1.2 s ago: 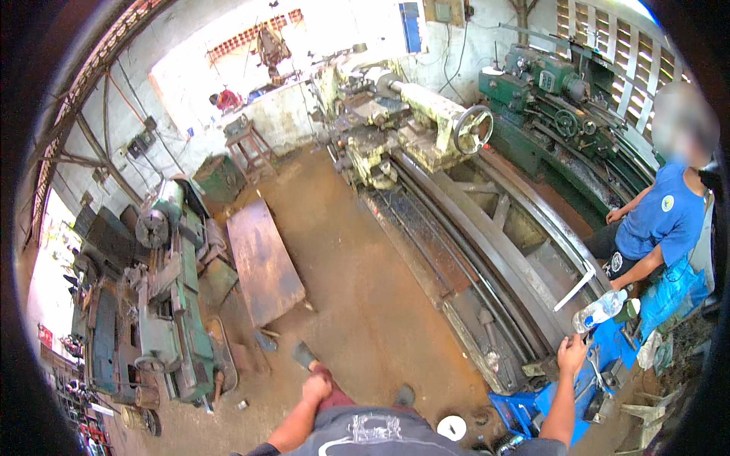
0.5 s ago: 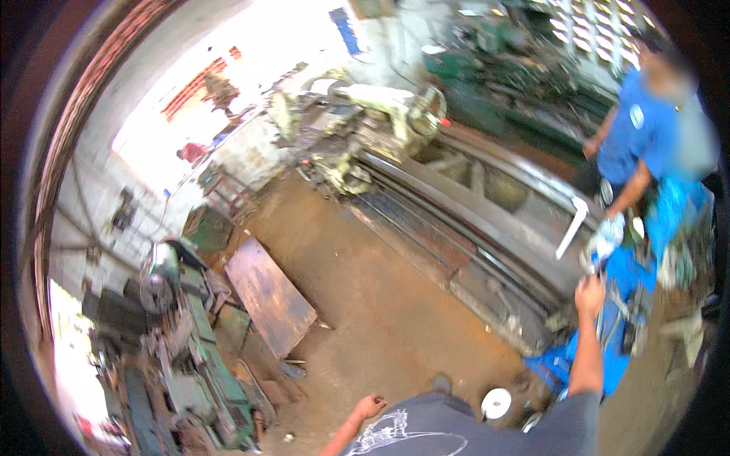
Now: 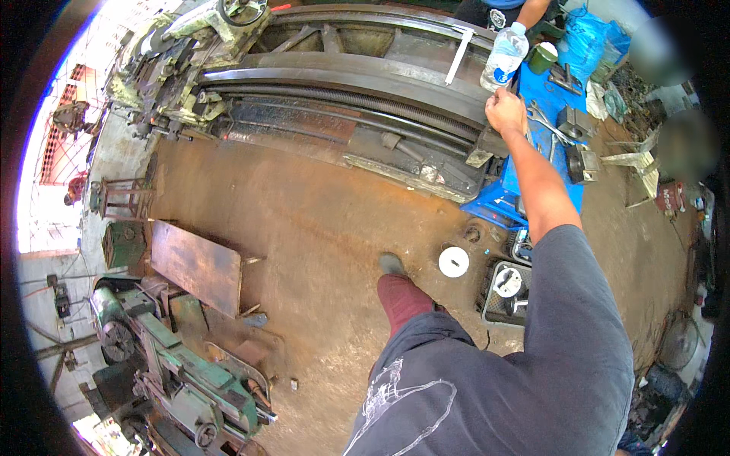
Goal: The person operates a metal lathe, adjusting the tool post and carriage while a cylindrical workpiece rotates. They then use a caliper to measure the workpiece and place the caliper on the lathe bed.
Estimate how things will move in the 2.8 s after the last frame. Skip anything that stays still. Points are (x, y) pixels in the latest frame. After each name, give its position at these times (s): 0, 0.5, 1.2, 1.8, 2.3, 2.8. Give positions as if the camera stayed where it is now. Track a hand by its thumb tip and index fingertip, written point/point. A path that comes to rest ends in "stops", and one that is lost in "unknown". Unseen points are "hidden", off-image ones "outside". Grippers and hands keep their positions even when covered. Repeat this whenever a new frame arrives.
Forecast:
left hand: (373, 394)/(368, 390) (383, 381)/(374, 368) (409, 406)/(397, 383) (410, 419)/(395, 396) (408, 423)/(392, 401) (406, 421)/(391, 402)

